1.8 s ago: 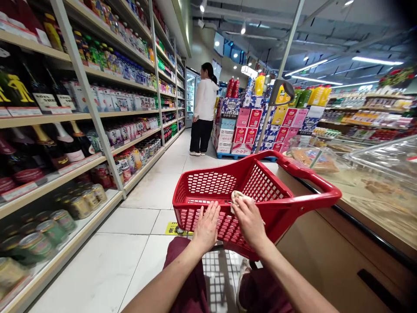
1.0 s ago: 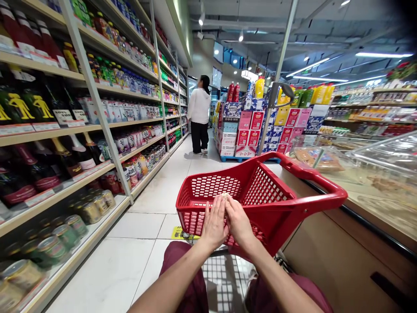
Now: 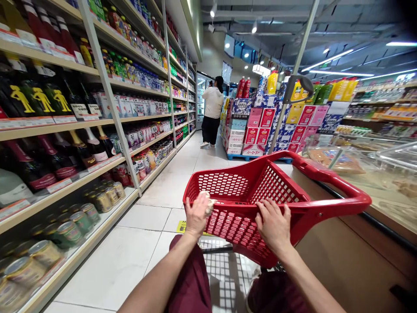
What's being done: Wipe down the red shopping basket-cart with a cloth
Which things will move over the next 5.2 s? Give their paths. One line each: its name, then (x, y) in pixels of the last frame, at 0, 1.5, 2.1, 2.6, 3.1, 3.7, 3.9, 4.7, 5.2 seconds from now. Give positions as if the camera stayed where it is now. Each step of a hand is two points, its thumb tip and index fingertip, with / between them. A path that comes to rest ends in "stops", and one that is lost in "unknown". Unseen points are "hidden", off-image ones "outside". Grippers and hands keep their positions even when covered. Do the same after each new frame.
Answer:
crumpled off-white cloth: (208, 206) (237, 204) (296, 204) (238, 204) (193, 202) (217, 201) (212, 201) (255, 203) (312, 198)
left hand: (204, 208)/(208, 198) (237, 207)/(240, 197) (294, 207)/(302, 198) (230, 209)/(237, 202) (194, 207)/(199, 198) (213, 207)/(219, 198) (217, 205)/(222, 195) (256, 207)/(264, 199) (313, 209)/(323, 202)
right hand: (261, 211)/(259, 203) (285, 213)/(281, 198) (319, 218)/(314, 198) (260, 223)/(253, 206) (242, 222)/(237, 206) (269, 220)/(263, 203) (278, 218)/(275, 201) (315, 225)/(312, 203) (334, 227)/(335, 202)

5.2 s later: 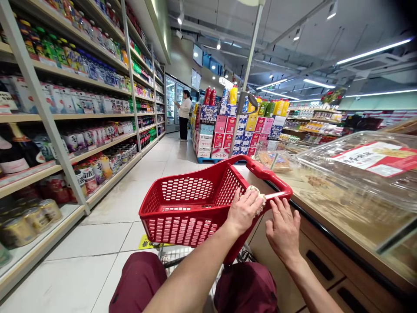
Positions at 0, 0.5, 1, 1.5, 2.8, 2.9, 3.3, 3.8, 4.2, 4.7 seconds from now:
crumpled off-white cloth: (257, 197) (172, 213) (153, 217) (154, 240) (181, 231) (186, 216) (197, 219) (215, 231) (237, 219) (269, 192)
left hand: (257, 207)/(264, 200) (170, 220)/(177, 213) (152, 224)/(161, 214) (155, 262)/(151, 232) (160, 232)/(167, 213) (165, 231)/(172, 210) (175, 234)/(180, 212) (186, 232)/(192, 210) (197, 231)/(204, 210) (204, 229)/(211, 208)
right hand: (271, 220)/(271, 200) (222, 230)/(216, 212) (198, 240)/(188, 225) (151, 249)/(151, 231) (182, 236)/(180, 236) (186, 233)/(184, 232) (196, 230)/(194, 229) (217, 231)/(213, 232) (241, 226)/(236, 223) (267, 206)/(264, 198)

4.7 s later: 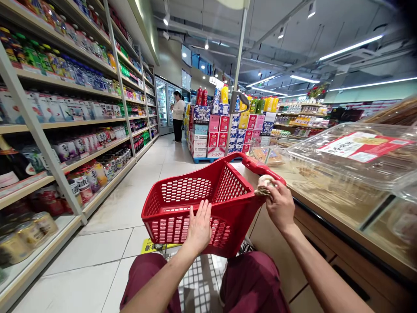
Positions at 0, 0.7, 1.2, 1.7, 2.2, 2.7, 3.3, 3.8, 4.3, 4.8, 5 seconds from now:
crumpled off-white cloth: (265, 185) (239, 196) (217, 199) (234, 196) (260, 189) (228, 197) (192, 209) (153, 219) (174, 238) (187, 234) (197, 226)
left hand: (206, 226)/(212, 205) (199, 228)/(203, 209) (196, 228)/(201, 208) (199, 230)/(201, 209) (193, 231)/(195, 209) (193, 233)/(196, 211) (168, 236)/(168, 214) (141, 245)/(139, 223) (149, 239)/(150, 216) (168, 237)/(170, 214) (176, 233)/(177, 212)
right hand: (264, 198)/(260, 191) (249, 205)/(239, 196) (223, 206)/(217, 201) (243, 204)/(235, 197) (254, 199)/(250, 191) (231, 205)/(225, 198) (201, 214)/(193, 209) (150, 232)/(145, 227) (174, 241)/(167, 237) (190, 235)/(183, 231) (197, 233)/(192, 229)

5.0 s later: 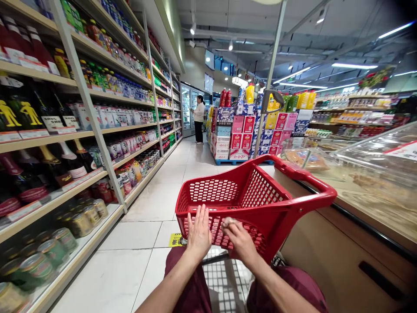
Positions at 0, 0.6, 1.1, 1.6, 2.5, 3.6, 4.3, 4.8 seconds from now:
red shopping basket-cart: (240, 205) (240, 205) (240, 205) (240, 205) (240, 205) (228, 182) (235, 181) (249, 186)
crumpled off-white cloth: (227, 224) (245, 211) (265, 217) (278, 226) (314, 190) (245, 185) (245, 194) (251, 224)
left hand: (207, 228)/(208, 208) (226, 226)/(228, 207) (238, 227)/(241, 207) (244, 225)/(249, 207) (242, 225)/(248, 205) (230, 208)/(227, 191) (227, 226)/(222, 205) (232, 228)/(236, 210)
right hand: (228, 231)/(222, 226) (251, 226)/(243, 218) (268, 224)/(259, 217) (288, 228)/(277, 220) (311, 202)/(298, 190) (251, 190)/(242, 185) (248, 198)/(239, 194) (256, 228)/(246, 218)

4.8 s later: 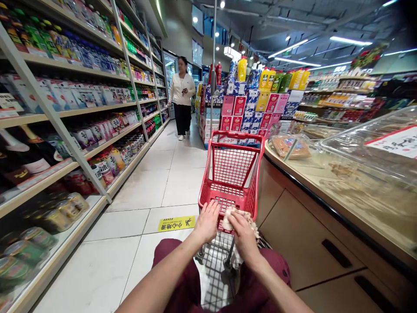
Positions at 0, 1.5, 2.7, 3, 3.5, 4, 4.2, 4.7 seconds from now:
red shopping basket-cart: (231, 183) (217, 182) (236, 190) (237, 188) (231, 190) stops
crumpled off-white cloth: (232, 219) (203, 219) (215, 223) (232, 220) (241, 250) (255, 228) (248, 244) (221, 223)
left hand: (213, 224)/(218, 205) (202, 202)/(196, 189) (211, 204)/(208, 193) (210, 206)/(206, 194) (219, 229)/(228, 215) (217, 232)/(226, 217) (215, 232)/(225, 217) (204, 229)/(208, 209)
right hand: (236, 223)/(227, 213) (209, 220)/(201, 217) (218, 236)/(212, 231) (232, 238)/(226, 231) (248, 248)/(240, 242) (255, 242)/(250, 236) (251, 244)/(245, 241) (229, 230)/(223, 220)

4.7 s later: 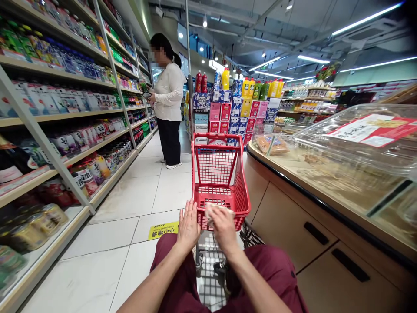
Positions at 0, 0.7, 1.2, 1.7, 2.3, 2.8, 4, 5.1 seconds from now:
crumpled off-white cloth: (211, 213) (212, 211) (235, 209) (240, 210) (208, 209) (221, 209) (221, 208) (208, 208)
right hand: (219, 219)/(213, 210) (227, 214)/(220, 203) (243, 219)/(235, 205) (238, 218)/(231, 204) (221, 219)/(213, 207) (231, 219)/(222, 207) (232, 219)/(223, 206) (218, 217)/(210, 204)

